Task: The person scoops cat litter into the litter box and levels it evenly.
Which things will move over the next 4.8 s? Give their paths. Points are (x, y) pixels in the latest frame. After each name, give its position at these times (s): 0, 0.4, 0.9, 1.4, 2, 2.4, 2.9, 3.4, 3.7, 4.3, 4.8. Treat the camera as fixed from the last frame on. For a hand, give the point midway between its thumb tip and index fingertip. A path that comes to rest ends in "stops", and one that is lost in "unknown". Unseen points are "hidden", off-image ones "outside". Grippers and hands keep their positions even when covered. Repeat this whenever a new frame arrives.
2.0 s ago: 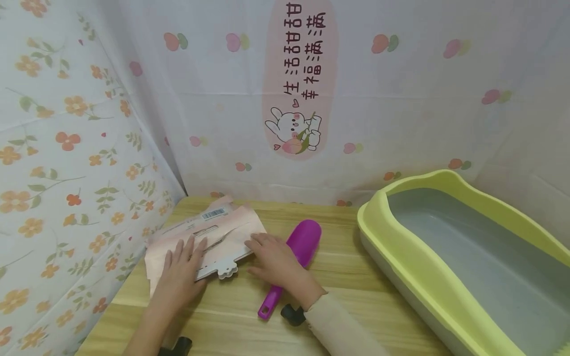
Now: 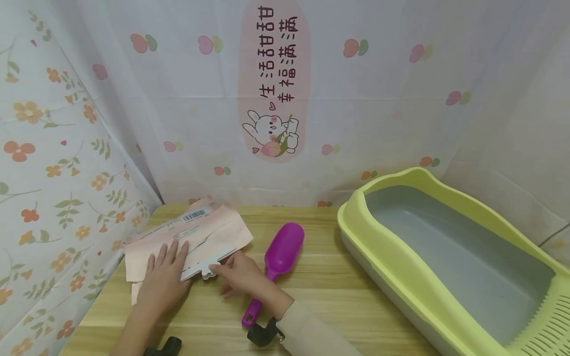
left hand: (191, 263) (191, 263) (190, 264) (189, 263) (179, 263) (177, 267) (181, 270) (176, 279) stops
right hand: (219, 269) (219, 261) (214, 264) stops

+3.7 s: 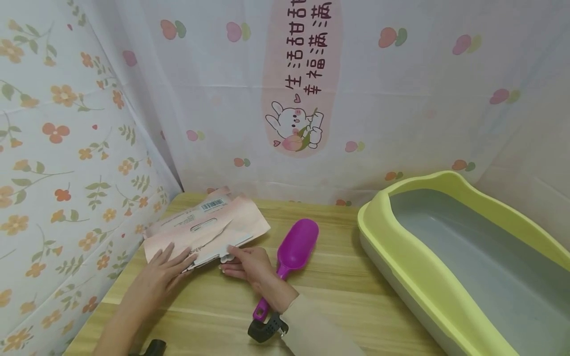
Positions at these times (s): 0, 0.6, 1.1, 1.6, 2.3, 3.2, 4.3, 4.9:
white bag clip: (224, 255) (225, 255) (226, 255) (227, 255) (253, 249) (314, 248) (328, 255) (327, 258)
right hand: (229, 252) (228, 253) (230, 255) (232, 256) (261, 256) (323, 247) (335, 253) (334, 254)

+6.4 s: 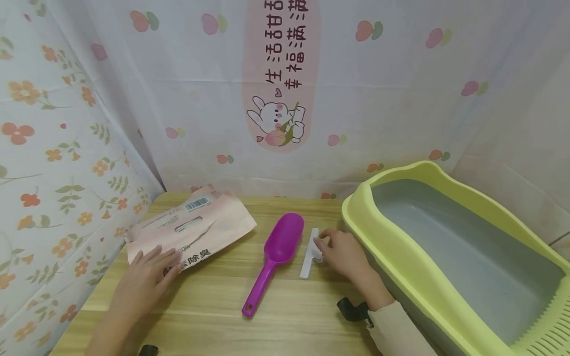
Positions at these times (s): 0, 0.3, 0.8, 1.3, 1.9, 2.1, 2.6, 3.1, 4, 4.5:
left hand: (183, 264) (184, 260) (187, 256) (194, 251) (204, 247) (206, 245) (214, 245) (215, 247) (215, 250) (207, 250)
right hand: (320, 240) (313, 241) (295, 241) (261, 253) (225, 257) (220, 251) (218, 243) (219, 243) (221, 248) (223, 252)

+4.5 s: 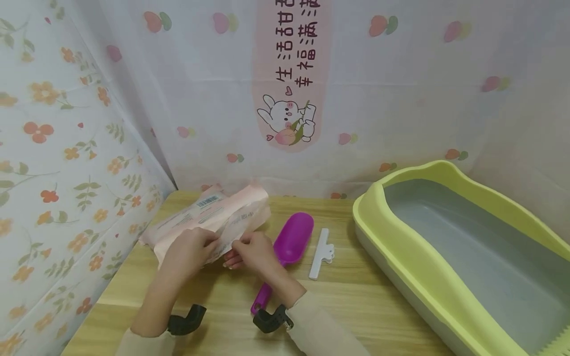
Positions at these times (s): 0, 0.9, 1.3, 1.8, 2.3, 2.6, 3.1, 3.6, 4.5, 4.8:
pink cat litter bag: (206, 225) (211, 227) (214, 225) (213, 225) (213, 225) (209, 215) (204, 214) (211, 219) (216, 222) (215, 222)
left hand: (217, 248) (208, 236) (200, 223) (192, 216) (186, 208) (174, 197) (171, 190) (173, 201) (167, 245) (176, 238)
right hand: (232, 251) (235, 259) (235, 259) (238, 258) (256, 244) (258, 249) (258, 248) (261, 216) (264, 211) (264, 210)

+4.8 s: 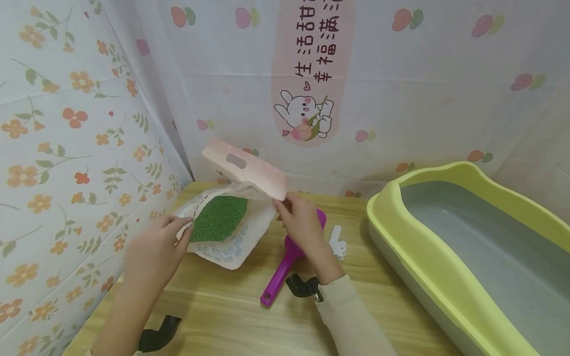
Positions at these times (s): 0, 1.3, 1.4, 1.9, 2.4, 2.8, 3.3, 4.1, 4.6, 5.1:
purple plastic scoop: (297, 247) (297, 247) (297, 247) (299, 248) (296, 246) (304, 247) (311, 260) (250, 244) (244, 255) (239, 254)
left hand: (191, 225) (203, 198) (204, 197) (210, 197) (214, 197) (214, 195) (214, 196) (216, 197) (216, 197) (223, 200)
right hand: (276, 204) (300, 244) (296, 257) (284, 275) (301, 272) (322, 277) (342, 295) (283, 269) (274, 276) (266, 272)

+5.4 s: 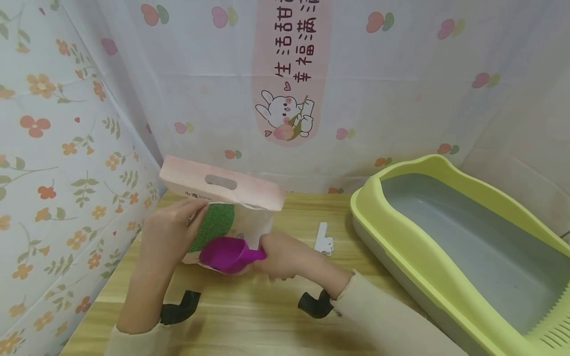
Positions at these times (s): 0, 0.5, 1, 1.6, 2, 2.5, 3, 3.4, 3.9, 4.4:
purple plastic scoop: (233, 255) (239, 244) (237, 242) (236, 243) (232, 244) (224, 244) (222, 243) stops
left hand: (209, 206) (209, 206) (214, 203) (215, 204) (221, 201) (221, 201) stops
right hand: (259, 269) (260, 244) (256, 239) (251, 239) (246, 238) (242, 248) (239, 248) (240, 251) (235, 255) (231, 255)

